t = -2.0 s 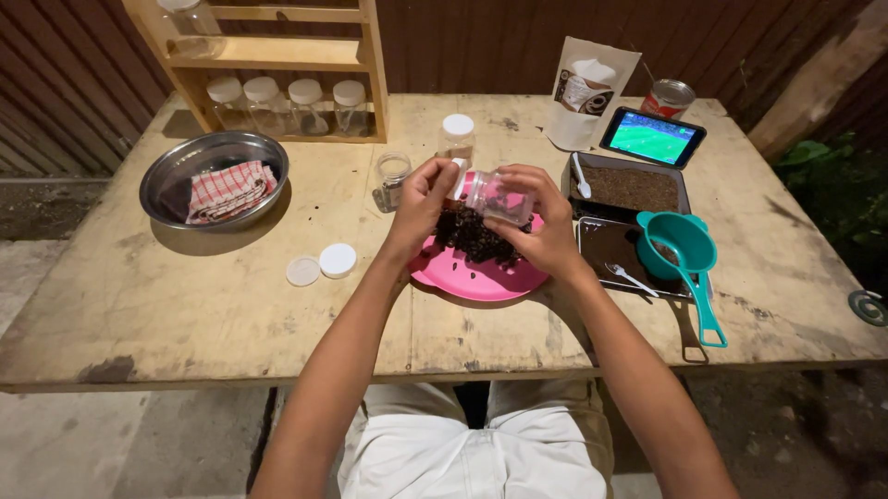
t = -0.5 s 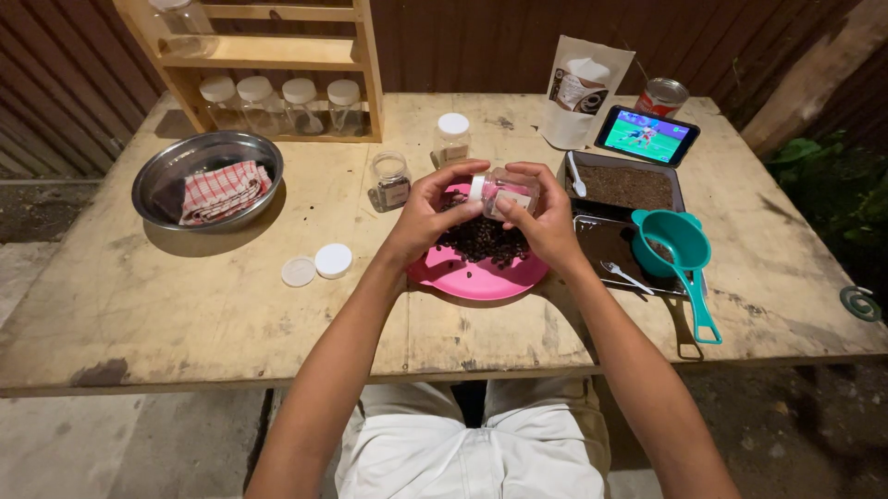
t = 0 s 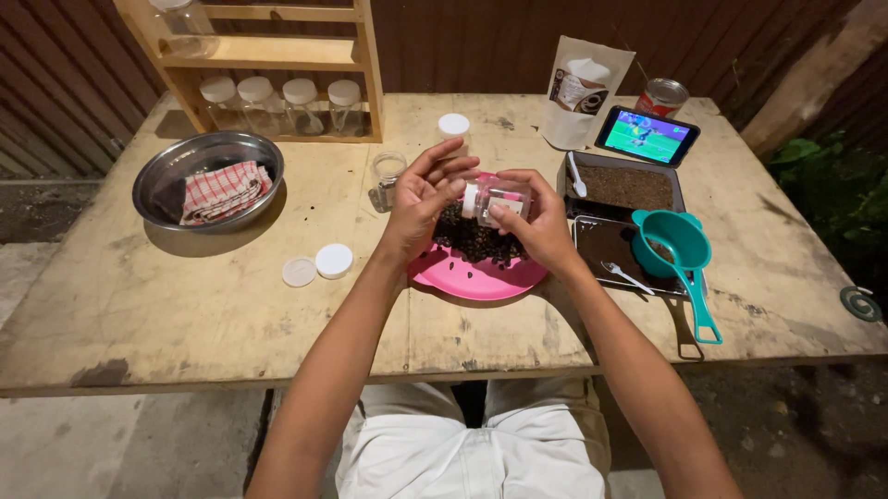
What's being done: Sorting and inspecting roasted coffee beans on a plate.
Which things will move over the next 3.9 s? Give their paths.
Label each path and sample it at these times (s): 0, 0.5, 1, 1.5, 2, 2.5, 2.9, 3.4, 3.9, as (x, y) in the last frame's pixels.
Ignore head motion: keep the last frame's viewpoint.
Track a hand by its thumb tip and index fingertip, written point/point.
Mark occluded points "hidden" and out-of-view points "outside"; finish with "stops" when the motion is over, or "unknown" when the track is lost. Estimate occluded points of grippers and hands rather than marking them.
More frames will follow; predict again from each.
white screw lid: (470, 201) (474, 193) (478, 199) (475, 185) (479, 188) (483, 198) (478, 182) (474, 192) (481, 197)
left hand: (466, 183)/(458, 138) (474, 181)/(473, 173) (489, 221)/(488, 171) (471, 172)/(476, 177) (492, 206)/(484, 163) (496, 224)/(494, 176) (491, 198)/(481, 160) (491, 207)/(488, 170) (498, 218)/(494, 171)
right hand: (490, 208)/(499, 173) (494, 205)/(506, 170) (517, 185)/(499, 181) (480, 216)/(501, 173) (508, 189)/(508, 166) (518, 178)/(500, 190) (505, 195)/(510, 164) (501, 193)/(496, 169) (519, 182)/(496, 182)

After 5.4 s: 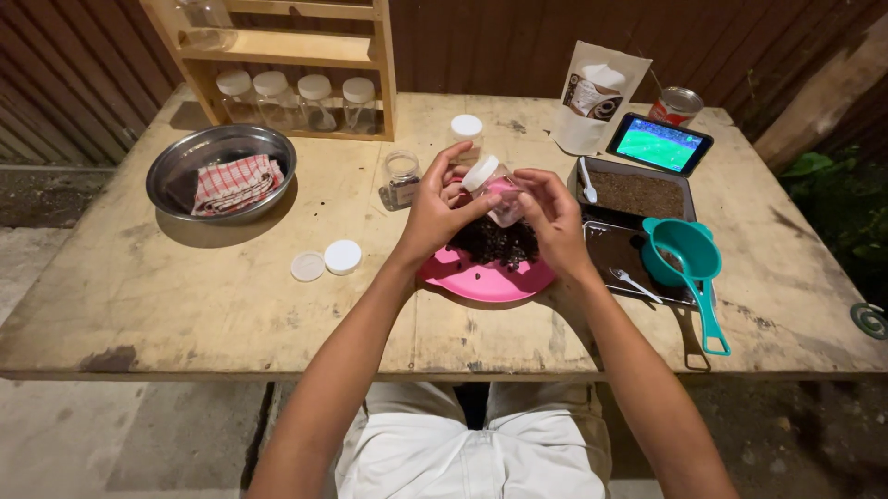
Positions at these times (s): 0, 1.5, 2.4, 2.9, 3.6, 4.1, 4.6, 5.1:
clear plastic spice jar: (498, 193) (358, 131) (380, 160) stops
white screw lid: (480, 173) (361, 111) (379, 139) stops
lidless clear plastic jar: (401, 180) (401, 180) (401, 180) (401, 180) (409, 180) (475, 170) (507, 183) (512, 186)
left hand: (500, 202)/(471, 141) (315, 126)/(338, 118) (324, 130)/(338, 136) (338, 155)/(362, 162) (387, 162)/(407, 182) (457, 167)/(462, 170) (493, 171)/(499, 165) (485, 184)/(495, 165)
right hand: (523, 194)/(520, 169) (370, 134)/(351, 86) (421, 97)/(398, 100) (487, 151)/(449, 164) (453, 134)/(423, 153) (500, 168)/(497, 151) (525, 187)/(531, 158) (520, 199)/(537, 154)

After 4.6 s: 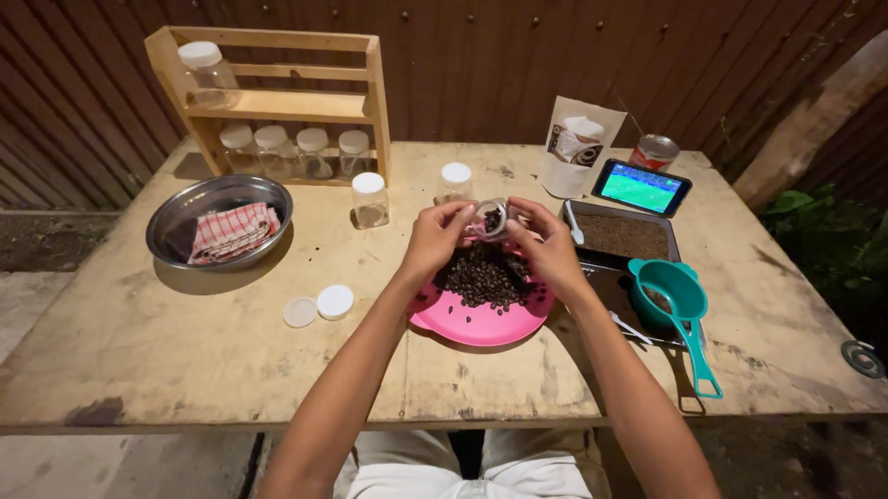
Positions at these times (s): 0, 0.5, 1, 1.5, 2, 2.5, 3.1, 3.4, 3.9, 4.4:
lidless clear plastic jar: (490, 219) (494, 222) (498, 220) (500, 219) (496, 221) (492, 218) (498, 218) (498, 220) (482, 220) (431, 206)
left hand: (474, 208)/(480, 203) (468, 221)/(476, 203) (468, 229)/(480, 205) (468, 231)/(479, 206) (468, 232)/(477, 208) (468, 232)/(479, 201) (469, 236)/(483, 202) (486, 248)/(482, 198) (484, 239)/(475, 204) (416, 200)/(434, 189)
right hand: (503, 223)/(508, 196) (499, 234)/(514, 193) (498, 240)/(511, 196) (498, 240)/(508, 193) (496, 246)/(495, 204) (487, 243)/(481, 222) (502, 230)/(521, 189) (521, 213)/(520, 199) (516, 213)/(502, 221) (493, 242)/(495, 219)

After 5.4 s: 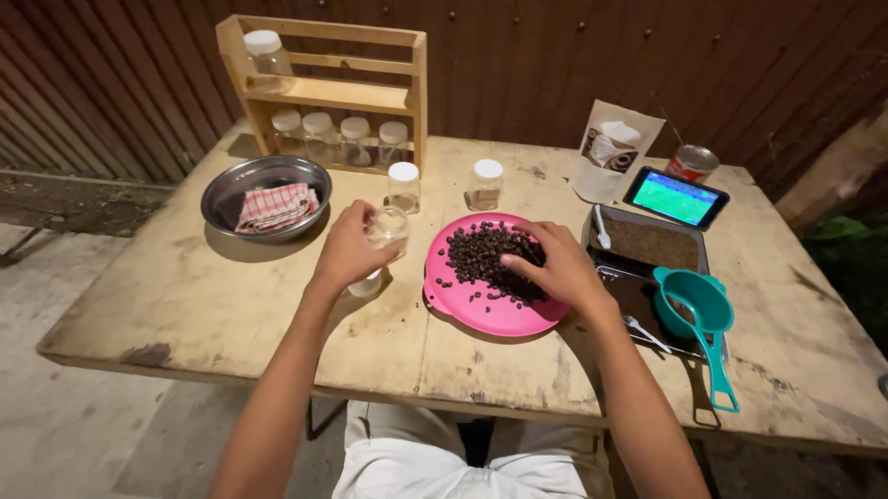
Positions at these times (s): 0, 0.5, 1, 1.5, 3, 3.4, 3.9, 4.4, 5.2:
pile of roasted coffee beans: (491, 259) (491, 259) (506, 273) (504, 271) (494, 255) (504, 260) (487, 267) (492, 269) (502, 268)
left hand: (402, 251)/(375, 217) (470, 265)/(453, 206) (505, 271)/(512, 241) (499, 251)/(505, 240) (496, 230)/(509, 229) (499, 304)/(495, 249) (498, 282)/(502, 258) (505, 256)/(508, 246) (505, 237)/(515, 225)
right hand: (506, 262)/(514, 230) (504, 272)/(528, 222) (507, 271)/(507, 245) (515, 258)/(510, 240) (537, 260)/(507, 221) (514, 305)/(509, 258) (514, 285)/(504, 259) (510, 260)/(506, 241) (516, 239)/(510, 218)

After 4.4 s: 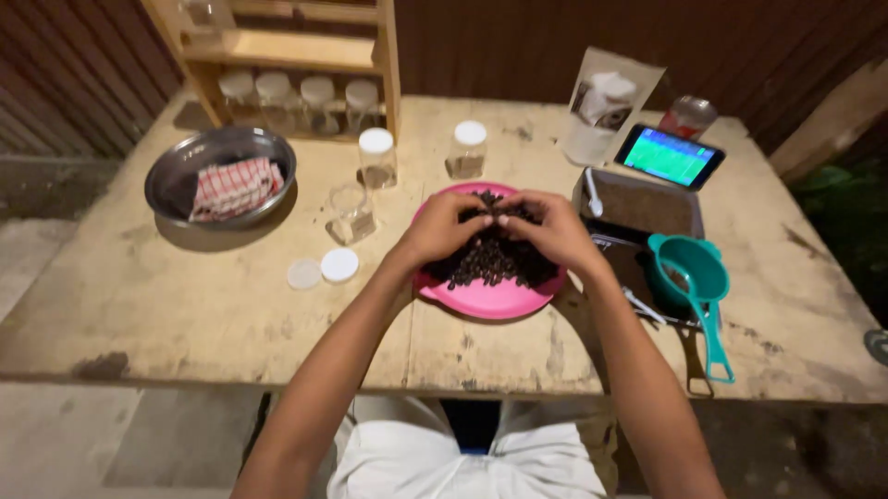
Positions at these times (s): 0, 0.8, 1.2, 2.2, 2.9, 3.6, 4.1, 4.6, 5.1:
left hand: (493, 222)/(496, 211) (493, 202)/(504, 188) (487, 259)/(485, 200) (481, 242)/(486, 231) (479, 208)/(491, 207) (485, 214)/(488, 198) (483, 257)/(485, 215) (484, 249)/(487, 227) (488, 229)/(494, 218)
right hand: (498, 226)/(493, 206) (506, 204)/(498, 180) (496, 271)/(502, 208) (499, 245)/(491, 227) (503, 214)/(499, 192) (493, 222)/(488, 197) (489, 260)/(485, 224) (498, 252)/(488, 231) (498, 240)/(492, 218)

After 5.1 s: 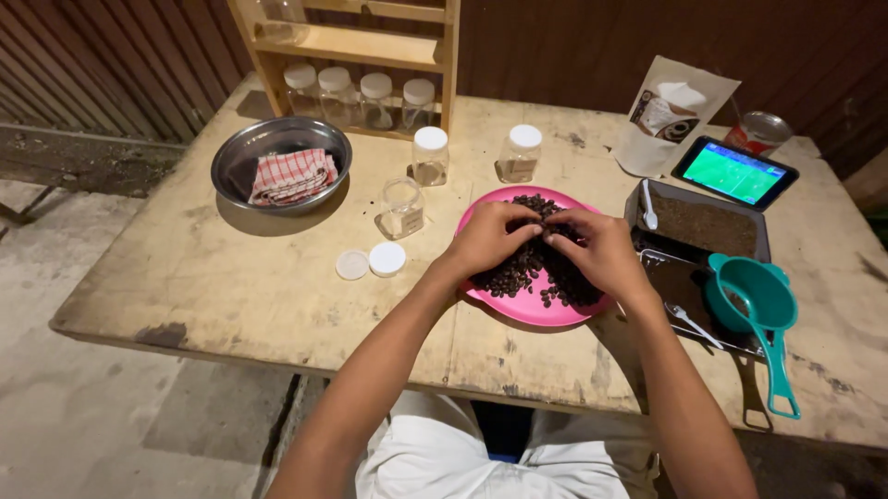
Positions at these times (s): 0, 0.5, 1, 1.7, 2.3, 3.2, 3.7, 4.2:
left hand: (539, 227)/(546, 217) (530, 196)/(545, 200) (524, 191)/(542, 198) (531, 213)/(535, 193) (542, 209)/(539, 212) (543, 272)/(541, 223) (536, 238)/(534, 232) (535, 214)/(542, 218)
right hand: (548, 239)/(544, 216) (561, 217)/(556, 203) (573, 204)/(560, 198) (571, 220)/(558, 196) (565, 214)/(553, 198) (535, 269)/(541, 225) (544, 254)/(541, 233) (555, 223)/(552, 211)

